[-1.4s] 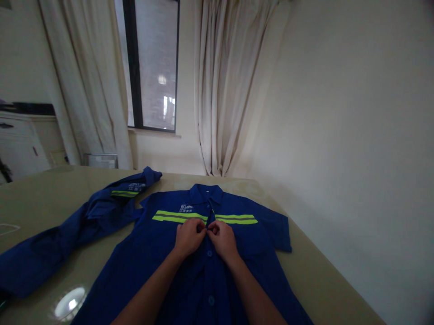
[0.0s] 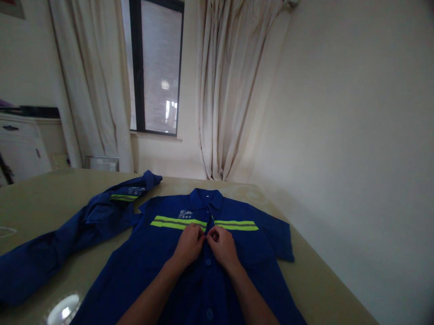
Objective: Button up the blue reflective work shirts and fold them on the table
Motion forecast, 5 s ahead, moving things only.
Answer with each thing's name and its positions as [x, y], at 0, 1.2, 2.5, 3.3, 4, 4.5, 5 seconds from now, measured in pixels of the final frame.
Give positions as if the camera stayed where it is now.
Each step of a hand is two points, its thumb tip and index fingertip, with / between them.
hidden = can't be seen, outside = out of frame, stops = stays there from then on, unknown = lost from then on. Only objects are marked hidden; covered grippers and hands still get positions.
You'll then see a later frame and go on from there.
left hand: [202, 236]/[203, 237] [206, 233]/[208, 237] [205, 227]/[208, 227] stops
right hand: [210, 237]/[208, 237] [211, 233]/[209, 235] [214, 224]/[213, 221] [213, 223]/[212, 224] stops

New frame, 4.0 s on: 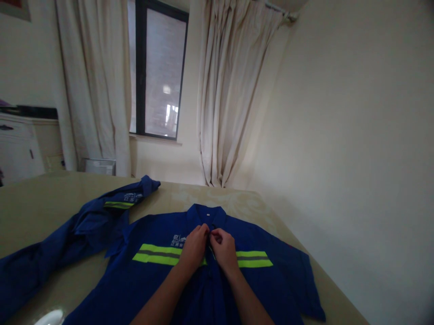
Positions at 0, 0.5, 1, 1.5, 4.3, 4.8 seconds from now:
blue work shirt with wide reflective stripes: [207, 274] [208, 272] [208, 270] [201, 260] [204, 260] [200, 263]
left hand: [204, 233]/[209, 236] [205, 233]/[208, 234] [205, 235]/[209, 236] [201, 219]/[201, 221] [173, 189]/[174, 185] [161, 256]/[158, 242]
right hand: [211, 234]/[208, 235] [213, 236]/[211, 237] [214, 232]/[210, 234] [242, 254]/[245, 239] [198, 255]/[208, 234] [217, 236]/[220, 227]

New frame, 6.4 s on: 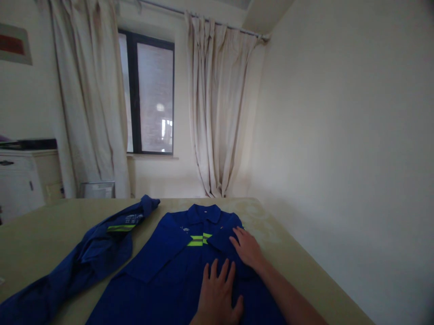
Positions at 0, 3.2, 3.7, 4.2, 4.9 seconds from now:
blue work shirt with wide reflective stripes: [193, 269] [193, 277] [193, 280] [247, 281] [273, 249]
blue work shirt with narrow reflective stripes: [85, 257] [85, 257] [85, 257] [85, 257] [86, 268]
right hand: [231, 237]/[233, 229] [267, 206]/[263, 210] [251, 299]/[240, 293] outside/[201, 295] [244, 264]/[238, 249]

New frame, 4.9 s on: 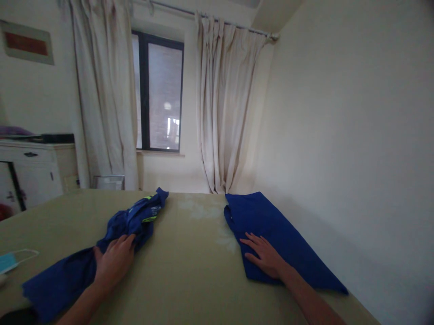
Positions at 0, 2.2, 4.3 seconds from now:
blue work shirt with wide reflective stripes: [275, 242] hidden [285, 238]
blue work shirt with narrow reflective stripes: [108, 246] [222, 256] [194, 251]
left hand: [133, 244]/[138, 238] [178, 177]/[177, 165] [199, 307]/[204, 273]
right hand: [247, 254]/[241, 240] [256, 186]/[253, 178] [232, 209]/[231, 203]

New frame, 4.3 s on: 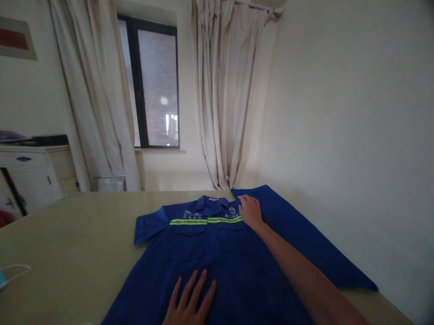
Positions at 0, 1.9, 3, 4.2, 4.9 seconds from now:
blue work shirt with narrow reflective stripes: [203, 257] [201, 273] [204, 262] [200, 276] [200, 268]
left hand: [213, 319]/[215, 280] [202, 313]/[198, 306] [229, 309]/[236, 288] outside/[225, 307] [206, 292]/[208, 304]
right hand: [241, 207]/[239, 200] [251, 248]/[245, 243] unknown

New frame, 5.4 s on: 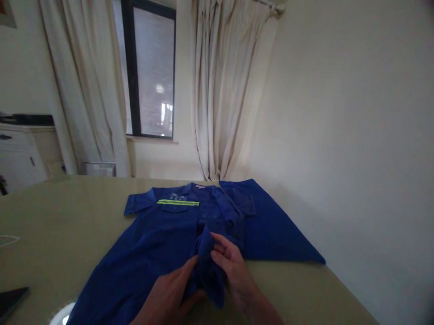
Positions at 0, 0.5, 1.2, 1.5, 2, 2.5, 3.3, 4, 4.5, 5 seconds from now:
blue work shirt with narrow reflective stripes: [180, 246] [195, 257] [183, 247] stops
left hand: [199, 289]/[202, 262] [180, 262]/[179, 259] [183, 290]/[195, 287] [182, 271]/[181, 271] [181, 273]/[188, 272] [184, 268]/[184, 269] [184, 271]/[188, 270] [184, 263]/[177, 263] [183, 264]/[173, 263] [181, 272]/[175, 268]
right hand: [213, 248]/[211, 232] [300, 244]/[292, 239] [178, 318]/[184, 275] [192, 263]/[190, 264] [191, 262]/[192, 264] [196, 273]/[187, 270] [187, 273]/[188, 267] [190, 269]/[185, 268] [181, 280]/[189, 271] [183, 281]/[188, 275]

